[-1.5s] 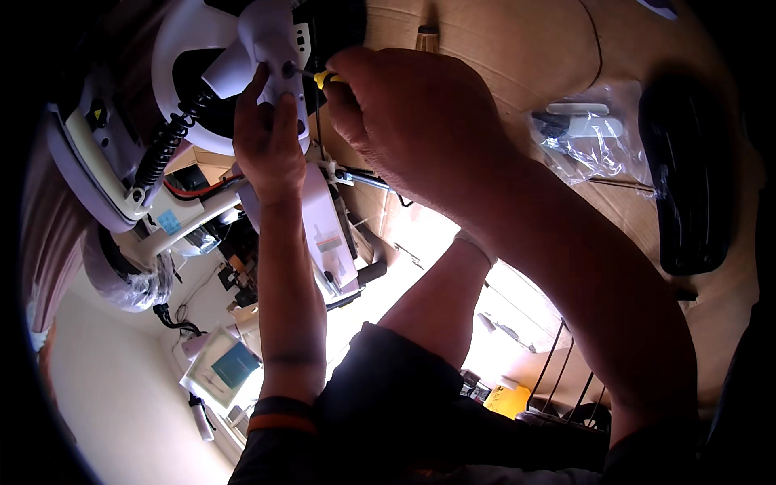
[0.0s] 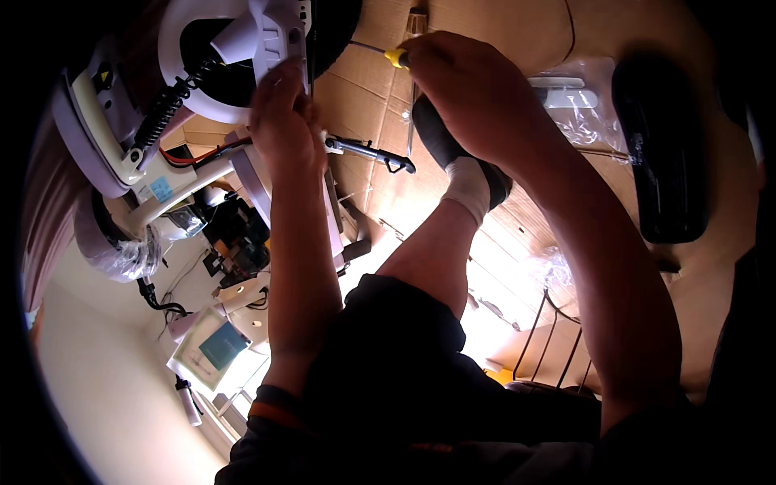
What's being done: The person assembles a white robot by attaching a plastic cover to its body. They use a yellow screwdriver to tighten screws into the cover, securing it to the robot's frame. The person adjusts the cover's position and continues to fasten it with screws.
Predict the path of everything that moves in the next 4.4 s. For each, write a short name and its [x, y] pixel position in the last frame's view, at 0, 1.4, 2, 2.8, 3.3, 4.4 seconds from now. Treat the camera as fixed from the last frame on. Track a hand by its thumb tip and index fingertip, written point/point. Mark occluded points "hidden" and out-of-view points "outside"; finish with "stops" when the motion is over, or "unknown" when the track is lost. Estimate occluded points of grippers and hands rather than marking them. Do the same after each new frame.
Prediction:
yellow and black screwdriver: [396, 57] [424, 105] [426, 111] [421, 105] [408, 86] [376, 81]
ribbed white plastic cover: [279, 42] [279, 68] [279, 68] [279, 68] [278, 62] [277, 47]
small dark screw: hidden hidden [362, 117] [322, 103] [302, 81] [298, 73]
left hand: [301, 75]/[300, 59] [335, 109]/[347, 113] [345, 115]/[357, 119] [277, 87]/[329, 82] [290, 59]/[284, 20] [298, 61]/[265, 23]
right hand: [415, 68]/[410, 61] [443, 111]/[435, 100] [444, 119]/[436, 102] [446, 118]/[416, 96] [433, 100]/[402, 78] [390, 96]/[383, 79]

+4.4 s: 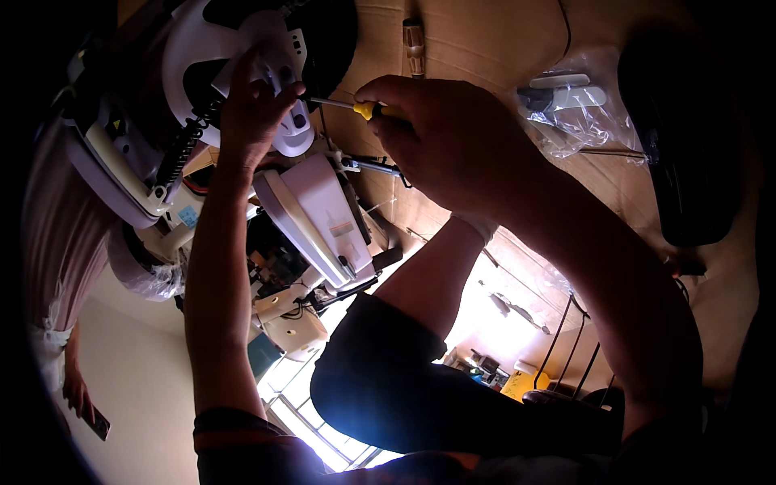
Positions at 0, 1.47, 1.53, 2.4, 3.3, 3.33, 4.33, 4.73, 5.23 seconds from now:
yellow and black screwdriver: [366, 109] [341, 85] [341, 82] [323, 79] hidden hidden [345, 57] [342, 65] [345, 65]
ribbed white plastic cover: [279, 75] [271, 59] [274, 55] [275, 58] [267, 54] [265, 56] [289, 105] [289, 109] [288, 115]
left hand: [300, 88]/[263, 53] [313, 93]/[262, 94] [316, 89]/[262, 93] [316, 91]/[264, 90] [316, 78]/[286, 80] [315, 78]/[286, 82] [329, 78]/[348, 68] [316, 62]/[326, 41] [322, 63]/[330, 43]
right hand: [379, 125]/[375, 105] [359, 110]/[364, 96] [354, 108]/[361, 93] [343, 110]/[354, 94] [301, 134]/[303, 113] [297, 131]/[298, 110] [347, 50]/[346, 54] [341, 63]/[362, 58] [353, 57]/[363, 82]

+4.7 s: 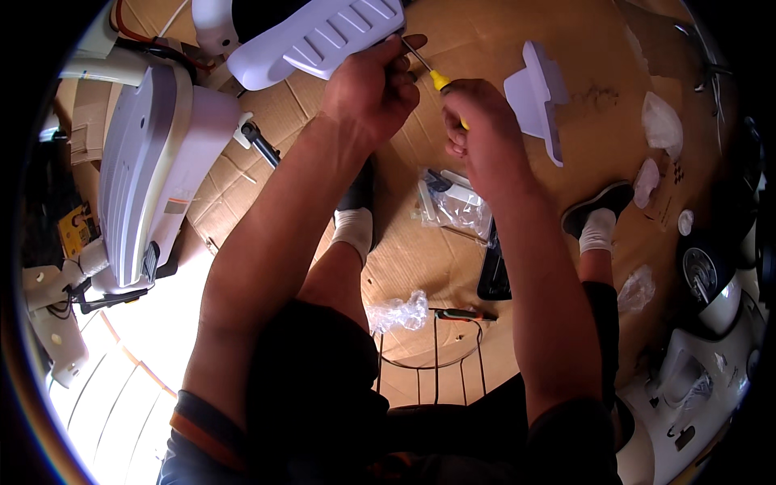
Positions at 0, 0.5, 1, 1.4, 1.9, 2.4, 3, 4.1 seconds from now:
left hand: [393, 41]/[420, 43] [407, 52]/[425, 50] [406, 48]/[426, 51] [405, 46]/[421, 49] [404, 40]/[410, 48] [406, 37]/[408, 45] [412, 41]/[410, 46] [396, 38]/[408, 56]
right hand: [452, 84]/[451, 93] [455, 88]/[434, 102] [450, 89]/[451, 88] [448, 94]/[456, 80] [455, 81]/[431, 90] [462, 97]/[466, 90] [456, 107]/[470, 99] [452, 90]/[461, 88]

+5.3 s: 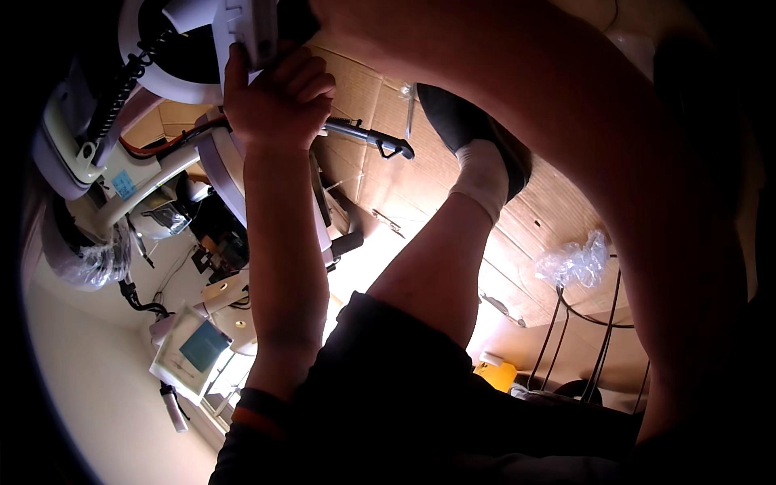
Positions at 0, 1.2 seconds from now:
left hand: [234, 52]/[275, 55] [219, 65]/[280, 58]
right hand: [354, 1]/outside [289, 90]/[314, 70]

